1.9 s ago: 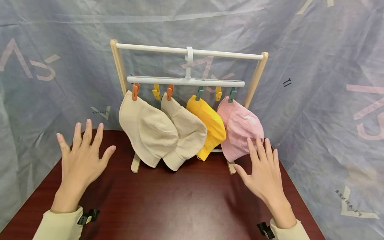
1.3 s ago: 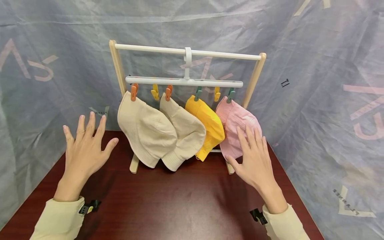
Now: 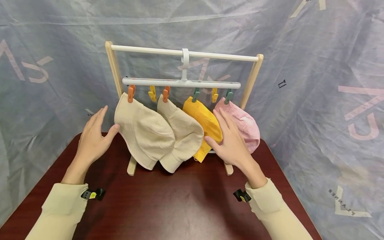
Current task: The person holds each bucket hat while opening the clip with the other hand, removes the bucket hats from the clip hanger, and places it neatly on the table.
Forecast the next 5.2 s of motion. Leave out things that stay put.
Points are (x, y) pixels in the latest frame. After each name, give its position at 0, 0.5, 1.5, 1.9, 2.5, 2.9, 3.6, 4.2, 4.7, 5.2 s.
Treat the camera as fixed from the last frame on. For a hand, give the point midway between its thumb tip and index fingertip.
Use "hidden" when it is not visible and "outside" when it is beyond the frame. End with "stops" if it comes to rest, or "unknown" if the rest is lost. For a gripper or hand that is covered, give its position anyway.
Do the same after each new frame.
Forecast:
left hand: (112, 115) (113, 111) (117, 107) stops
right hand: (210, 124) (201, 118) (181, 113) (173, 111) (165, 109) (158, 108) (142, 106) (132, 101) (129, 94) (127, 91)

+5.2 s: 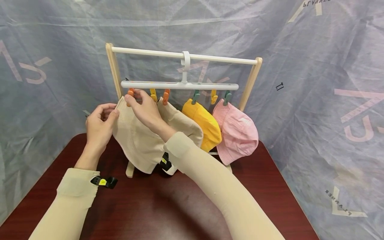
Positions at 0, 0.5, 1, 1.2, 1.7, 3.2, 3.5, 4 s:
beige bucket hat: (140, 137) (139, 137) (136, 139) (136, 140) (134, 141) (128, 144) stops
left hand: (117, 107) (117, 107) (117, 109) (117, 109) (114, 111) (101, 121) (100, 122) (98, 123)

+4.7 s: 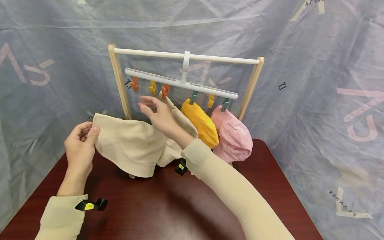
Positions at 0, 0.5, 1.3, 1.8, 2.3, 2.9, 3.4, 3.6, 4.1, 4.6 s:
beige bucket hat: (130, 145) (128, 143) (127, 143) (128, 143) (126, 144) (123, 146) (119, 149) (116, 152) (111, 154) (106, 157)
left hand: (96, 125) (95, 125) (90, 126) (91, 127) (90, 129) (85, 132) (80, 135) (76, 139) (69, 144) (63, 152)
right hand: (140, 102) (164, 117) (171, 143) (164, 151) (159, 156) (156, 160) (155, 162) (153, 162) (149, 161) (145, 161)

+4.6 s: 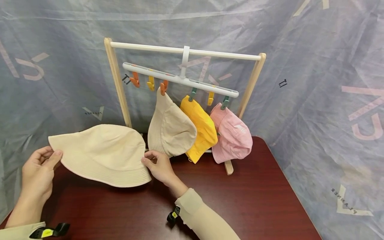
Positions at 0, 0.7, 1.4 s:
beige bucket hat: (103, 155) (97, 162) (93, 167)
left hand: (58, 149) (51, 161) (48, 167)
right hand: (142, 159) (135, 162) (129, 163)

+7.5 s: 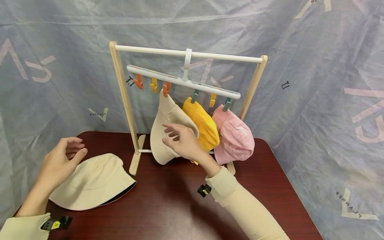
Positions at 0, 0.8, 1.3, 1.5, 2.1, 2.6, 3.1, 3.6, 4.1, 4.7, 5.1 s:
left hand: (83, 146) (111, 133) (127, 128) (131, 127) (143, 117) (153, 109) (157, 103) (158, 99) stops
right hand: (163, 132) (176, 117) (179, 111) (181, 110) (183, 108) (183, 107) (184, 106) (184, 105) (183, 105) (183, 105) (180, 103)

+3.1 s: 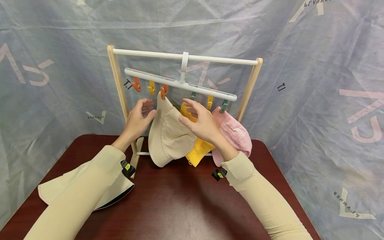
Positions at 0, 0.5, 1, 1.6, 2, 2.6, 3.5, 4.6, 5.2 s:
beige bucket hat: (169, 132) (169, 132) (169, 131) (169, 133) (169, 135) (169, 137) (170, 138) stops
right hand: (181, 108) (181, 107) (180, 107) (181, 107) (178, 105) (171, 100) (165, 92) stops

